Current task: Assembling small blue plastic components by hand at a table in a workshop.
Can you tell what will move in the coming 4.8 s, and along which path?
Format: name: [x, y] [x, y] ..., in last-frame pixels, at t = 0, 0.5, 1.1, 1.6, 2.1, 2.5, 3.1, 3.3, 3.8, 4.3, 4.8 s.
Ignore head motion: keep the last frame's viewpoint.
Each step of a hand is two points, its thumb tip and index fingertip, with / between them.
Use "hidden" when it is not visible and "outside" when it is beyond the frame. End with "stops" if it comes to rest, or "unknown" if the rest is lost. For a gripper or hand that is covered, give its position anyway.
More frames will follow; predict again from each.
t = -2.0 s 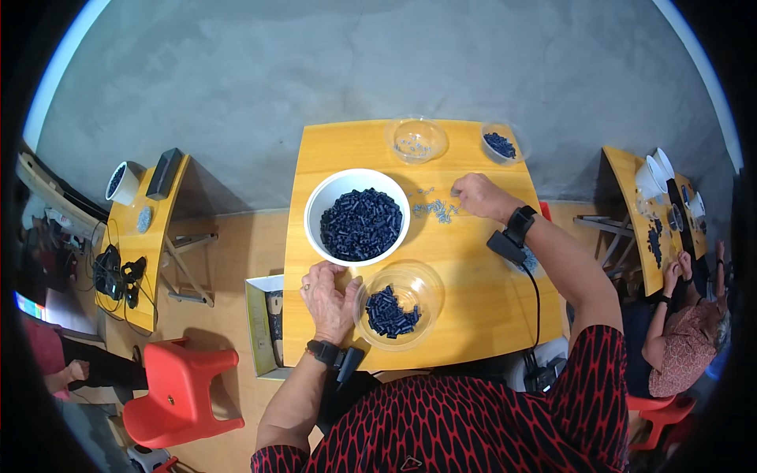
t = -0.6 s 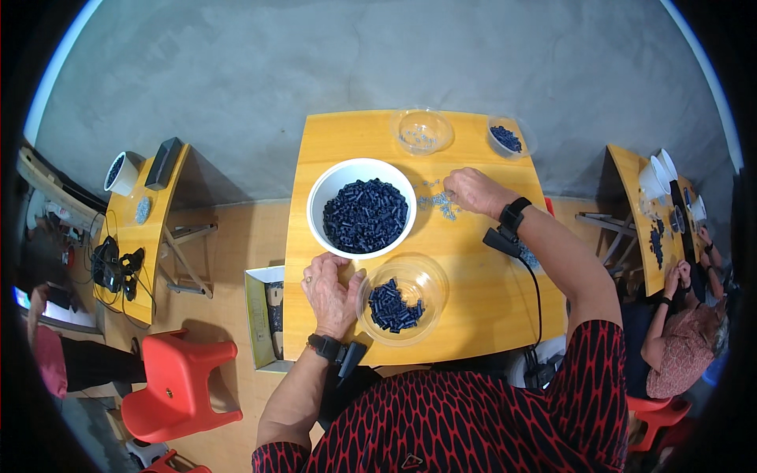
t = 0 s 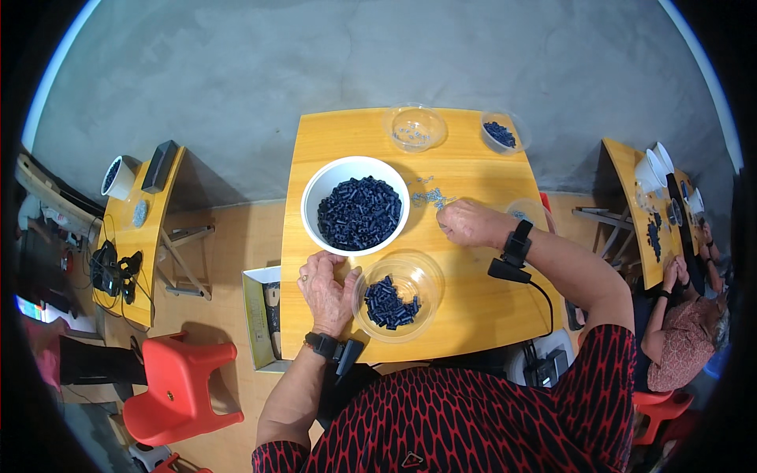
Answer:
bunch of tiny light blue parts: [434, 196] [434, 196] [436, 196] [442, 189] [439, 127] [416, 136] stops
right hand: [451, 228]/[452, 230] [450, 203]/[440, 183] [445, 203]/[440, 196] [445, 194]/[446, 196] [440, 131]/[440, 132] [428, 121]/[429, 117] [430, 202]/[422, 187] [433, 201]/[429, 195] [436, 195]/[432, 193] [447, 200]/[441, 182] [447, 206]/[437, 192]

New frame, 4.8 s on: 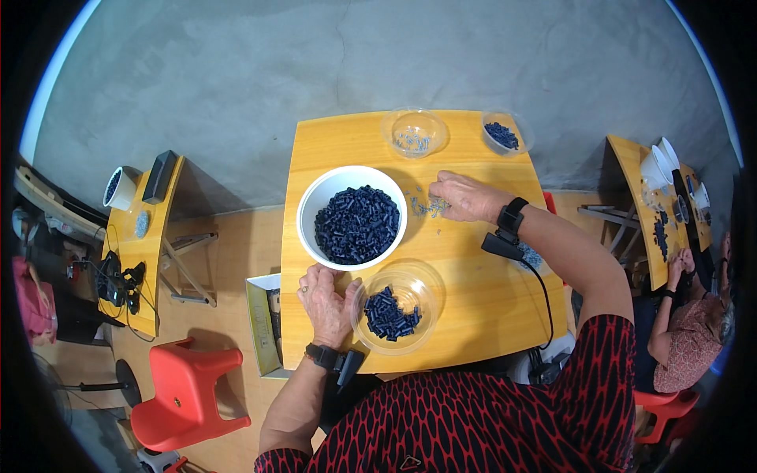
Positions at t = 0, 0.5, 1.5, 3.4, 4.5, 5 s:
left hand: [356, 284]/[339, 272] [358, 284]/[339, 272] [358, 286]/[340, 275] [357, 285]/[340, 268] [340, 277]/[305, 256] [330, 277]/[300, 262]
right hand: [449, 213]/[438, 198] [439, 211]/[436, 199] [436, 161]/[437, 161] [436, 195]/[432, 193] [362, 202]/[357, 199] [378, 181]/[364, 179]

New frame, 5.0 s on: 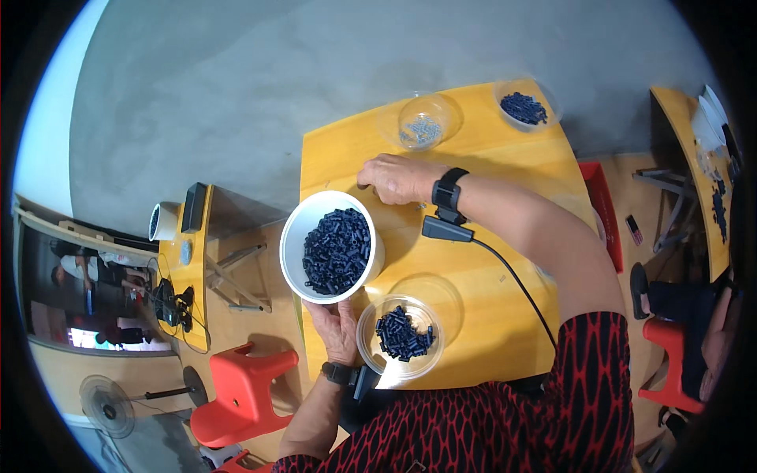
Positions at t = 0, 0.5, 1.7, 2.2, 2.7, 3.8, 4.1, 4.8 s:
left hand: [345, 294]/[317, 280] [364, 297]/[333, 283] [311, 223]/[299, 218] [334, 252]/[312, 238] stops
right hand: [384, 186]/[371, 186] [430, 226]/[429, 218] [447, 223]/[437, 219] [431, 130]/[428, 124] [475, 208]/[460, 192] [476, 214]/[471, 212] [475, 212]/[471, 209] [437, 131]/[437, 130]

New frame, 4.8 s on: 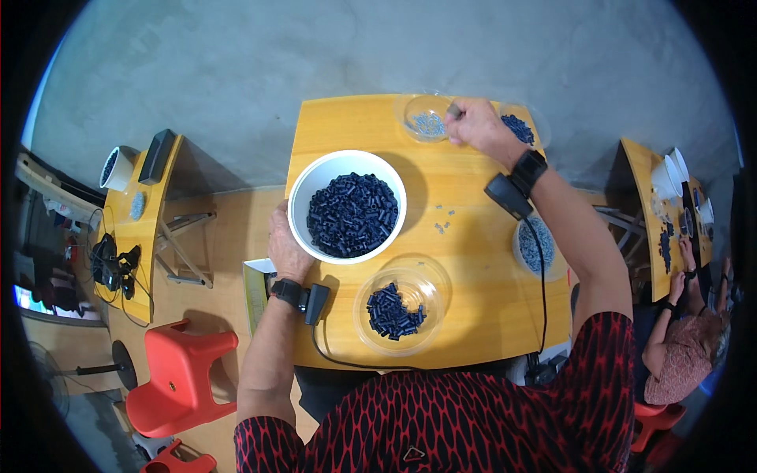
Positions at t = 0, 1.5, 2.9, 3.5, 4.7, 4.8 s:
right hand: [448, 128]/[448, 127] [445, 225]/[443, 221] [456, 220]/[460, 217] [441, 224]/[441, 221] [451, 239]/[455, 237] [449, 239]/[453, 236]

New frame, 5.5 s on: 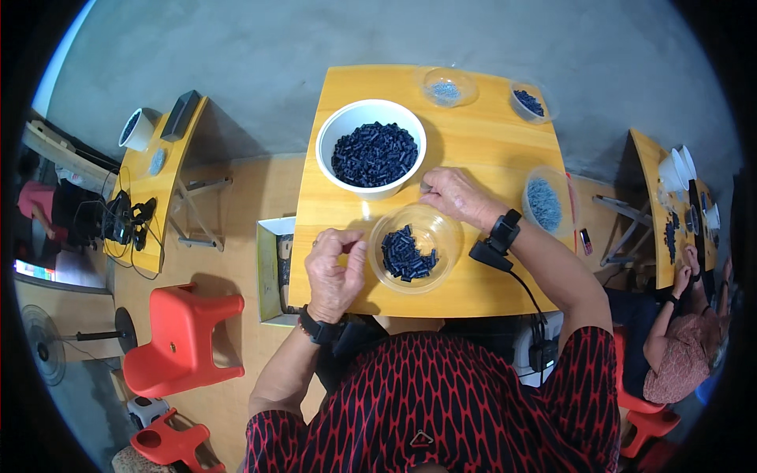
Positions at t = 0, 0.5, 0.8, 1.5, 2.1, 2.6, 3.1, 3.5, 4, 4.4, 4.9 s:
small dark blue plastic tube: hidden hidden hidden [438, 291] [415, 319] [400, 316] [418, 315] [419, 315] [421, 315] [412, 312] [401, 304]
left hand: [358, 241]/[354, 237] [387, 250]/[393, 244] [398, 253]/[402, 249] [434, 292]/[434, 284] [409, 322]/[408, 312] [401, 317]/[400, 308] [408, 315]/[408, 309] [419, 325]/[416, 322] [413, 318]/[409, 313] [405, 315]/[402, 310] [394, 306]/[390, 302]
right hand: [426, 197]/[431, 193] [433, 189]/[440, 186] [474, 225]/[479, 224] [488, 300]/[488, 294] [432, 319]/[436, 313] [425, 319]/[429, 314] [431, 318]/[433, 312] [440, 330]/[438, 323] [432, 321]/[432, 318] [445, 267]/[445, 264] [427, 252]/[429, 248]

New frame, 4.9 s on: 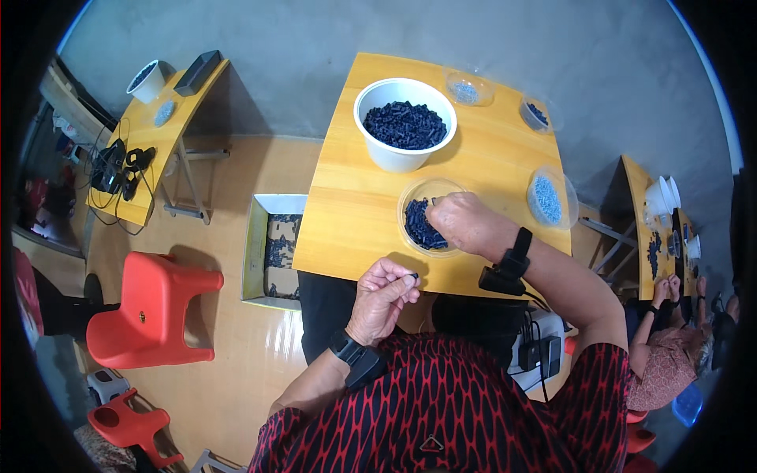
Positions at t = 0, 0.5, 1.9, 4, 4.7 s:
left hand: [406, 278]/[404, 273] [400, 273]/[402, 264] [408, 279]/[410, 273] [312, 244]/[309, 244] [284, 259]/[281, 256]
right hand: [442, 228]/[445, 225] [439, 217]/[436, 213] [429, 274]/[431, 269] [446, 294]/[445, 268] [508, 248]/[507, 249]

